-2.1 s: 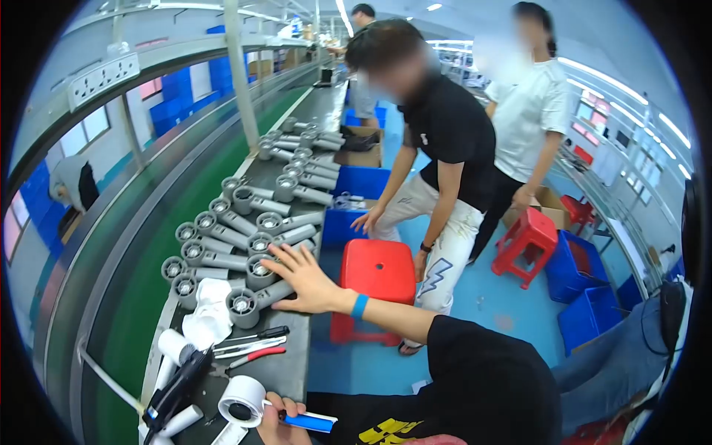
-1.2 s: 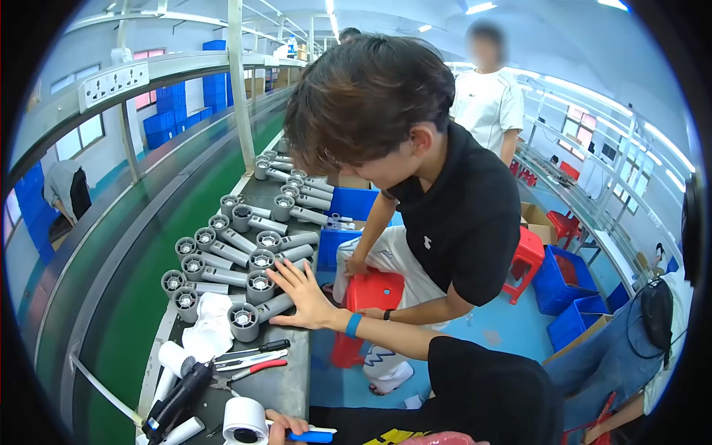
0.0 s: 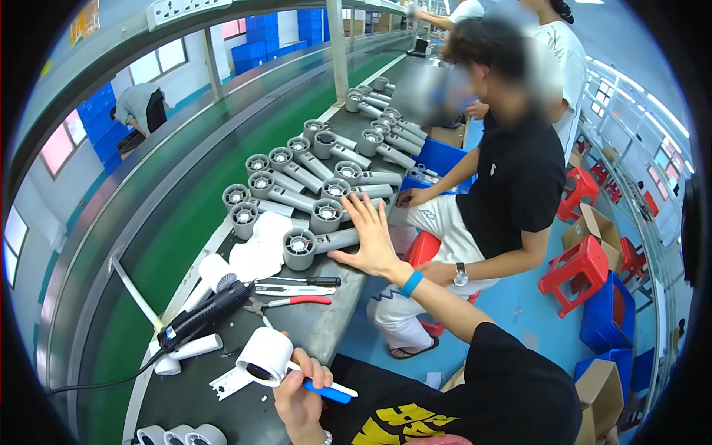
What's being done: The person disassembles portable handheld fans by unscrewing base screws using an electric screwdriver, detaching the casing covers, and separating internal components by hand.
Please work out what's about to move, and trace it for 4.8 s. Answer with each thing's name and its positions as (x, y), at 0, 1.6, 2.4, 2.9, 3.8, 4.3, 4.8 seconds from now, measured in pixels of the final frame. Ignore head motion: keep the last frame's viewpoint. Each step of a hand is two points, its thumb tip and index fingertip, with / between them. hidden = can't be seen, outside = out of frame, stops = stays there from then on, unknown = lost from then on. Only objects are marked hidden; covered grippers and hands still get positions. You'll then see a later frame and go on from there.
white handheld fan with exposed blue battery: (277, 363) hidden (252, 400) (246, 420) (242, 424) stops
crumpled white cloth: (259, 247) (259, 247) (259, 247) (259, 247) (256, 255) (216, 234) (233, 245)

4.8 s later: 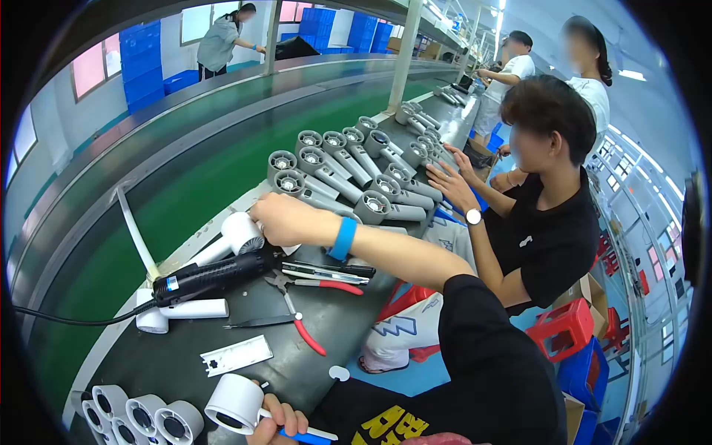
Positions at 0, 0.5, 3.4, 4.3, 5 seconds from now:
white handheld fan with exposed blue battery: (246, 408) (244, 399) hidden hidden outside
crumpled white cloth: (266, 210) (279, 226) stops
right hand: (271, 226)/(259, 217) (383, 185)/(386, 166) unknown

